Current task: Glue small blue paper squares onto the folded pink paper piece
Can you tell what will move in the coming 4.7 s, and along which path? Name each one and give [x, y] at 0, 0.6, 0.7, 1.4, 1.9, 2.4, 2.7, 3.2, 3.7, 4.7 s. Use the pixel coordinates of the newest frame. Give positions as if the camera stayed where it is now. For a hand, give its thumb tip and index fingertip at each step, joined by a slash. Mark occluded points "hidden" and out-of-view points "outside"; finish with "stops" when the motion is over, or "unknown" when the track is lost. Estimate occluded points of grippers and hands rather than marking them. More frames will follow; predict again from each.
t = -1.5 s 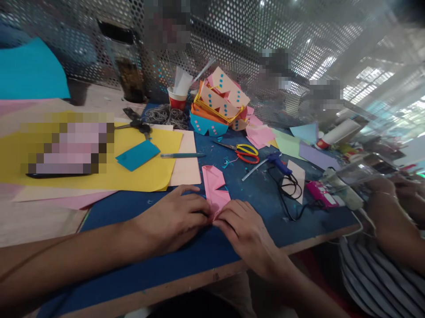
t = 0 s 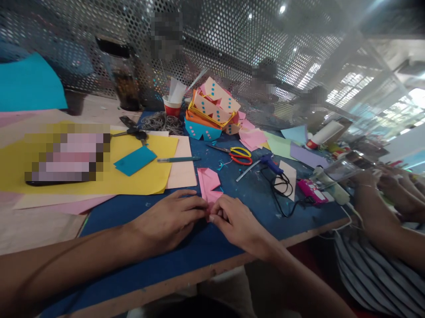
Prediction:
scissors with red and yellow handles: [232, 154] [232, 154] [232, 154] [230, 152] [232, 151] [258, 192] [252, 205] [236, 203] [232, 207] [233, 203]
right hand: [212, 217]/[214, 217] [214, 214]/[214, 215] [222, 201]/[221, 201] [238, 155]/[237, 151] [236, 153]/[238, 147] [240, 189]/[235, 202] [230, 200]/[225, 219] [220, 203]/[218, 219] [214, 206]/[212, 224] [217, 204]/[215, 218]

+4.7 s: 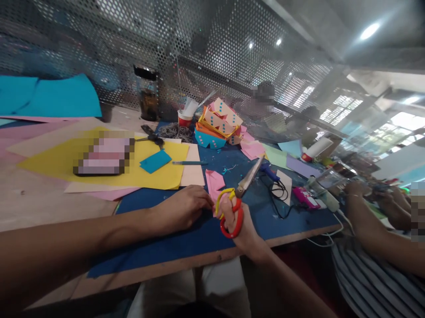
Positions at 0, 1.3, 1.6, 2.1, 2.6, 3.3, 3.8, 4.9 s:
folded pink paper glasses: [214, 187] [214, 189] [214, 191] [214, 190] [214, 189] [215, 190] [218, 191] [216, 196]
scissors with red and yellow handles: [236, 196] [235, 198] [240, 196] [239, 200] [234, 200] [239, 196] [245, 162] [254, 171]
left hand: [200, 210]/[213, 215] [200, 209]/[213, 215] [201, 208]/[214, 214] [200, 208]/[214, 215] [201, 208]/[213, 215] [200, 208]/[214, 214] [199, 208]/[216, 213] [199, 191]/[207, 191]
right hand: [223, 198]/[221, 211] [221, 199]/[219, 213] [226, 200]/[225, 212] [222, 200]/[219, 216] [217, 201]/[215, 215] [225, 197]/[222, 213] [245, 166]/[250, 161] [212, 177]/[209, 185]

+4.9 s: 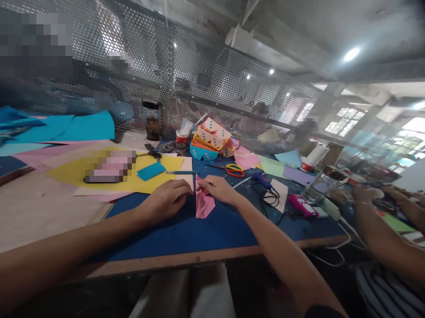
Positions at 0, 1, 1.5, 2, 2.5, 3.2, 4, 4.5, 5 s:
folded pink paper glasses: [203, 200] [206, 199] [206, 200] [200, 196] [182, 207] [174, 214] [179, 229] [177, 230] [174, 228]
left hand: [186, 194]/[194, 195] [187, 195]/[196, 196] [187, 192]/[194, 193] [193, 183]/[194, 177] [191, 182]/[196, 176] [195, 179]/[192, 184] [194, 179]/[193, 181] [191, 180]/[190, 184] [192, 183]/[191, 186]
right hand: [199, 181]/[198, 191] [204, 179]/[199, 173] [197, 182]/[195, 179] [200, 168]/[199, 167] [201, 168]/[202, 163] [197, 174]/[192, 173] [196, 175]/[194, 174] [195, 182]/[189, 181] [192, 181]/[193, 180]

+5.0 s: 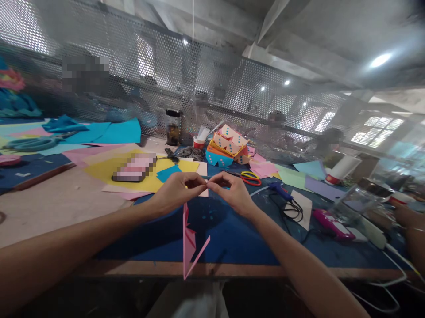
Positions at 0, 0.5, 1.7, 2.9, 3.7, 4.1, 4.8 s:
folded pink paper glasses: [188, 232] [185, 233] [188, 233] [186, 232] [185, 227] [185, 226] [203, 214]
left hand: [208, 187]/[207, 190] [207, 187]/[206, 187] [204, 189]/[204, 191] [207, 189]/[205, 191] [205, 184]/[202, 185] [202, 181]/[200, 183] [219, 216]/[215, 213]
right hand: [208, 185]/[209, 184] [208, 185]/[208, 187] [208, 189]/[207, 190] [207, 186]/[209, 190] [218, 179]/[211, 183] [208, 244]/[202, 235] [218, 210]/[217, 208]

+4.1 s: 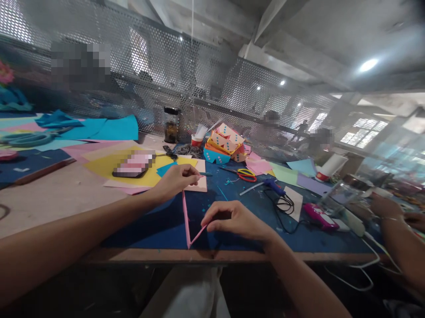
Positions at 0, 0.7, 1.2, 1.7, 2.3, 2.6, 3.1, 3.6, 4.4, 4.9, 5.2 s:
folded pink paper glasses: [187, 217] [203, 205] [202, 198] [200, 193] stops
left hand: [202, 177]/[200, 179] [218, 206]/[215, 205] [219, 209]/[218, 205] [219, 193]/[217, 194] [218, 190]/[216, 195] [215, 192]/[213, 196] [215, 192]/[214, 196] [216, 189]/[215, 194] [217, 191]/[218, 192] stops
right hand: [209, 231]/[203, 224] [217, 202]/[216, 201] [221, 198]/[219, 195] [224, 188]/[222, 189] [223, 188]/[221, 188] [220, 189]/[219, 193] [221, 189]/[221, 190] [221, 193]/[219, 188] [222, 192]/[219, 188] [220, 193]/[219, 191] [220, 193]/[219, 192]

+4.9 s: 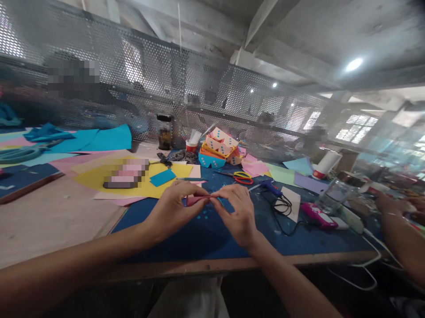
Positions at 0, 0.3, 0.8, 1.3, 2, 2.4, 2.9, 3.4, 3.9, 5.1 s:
folded pink paper glasses: [192, 200] [192, 200] [192, 197] [190, 194] [191, 198] [196, 203] [206, 200] [207, 188] [205, 181] [209, 181]
left hand: [208, 199]/[210, 200] [208, 199]/[209, 200] [206, 197]/[208, 200] [204, 192]/[208, 196] [208, 195]/[209, 199] [194, 182]/[205, 188] [198, 196]/[204, 199] [197, 182]/[199, 182] [197, 175]/[198, 174] [194, 174]/[194, 174]
right hand: [214, 200]/[212, 197] [213, 200]/[213, 198] [215, 200]/[215, 202] [218, 194]/[214, 197] [217, 195]/[218, 198] [223, 191]/[223, 195] [233, 183]/[231, 186] [239, 174]/[236, 177] [234, 166]/[226, 166] [234, 172]/[228, 174]

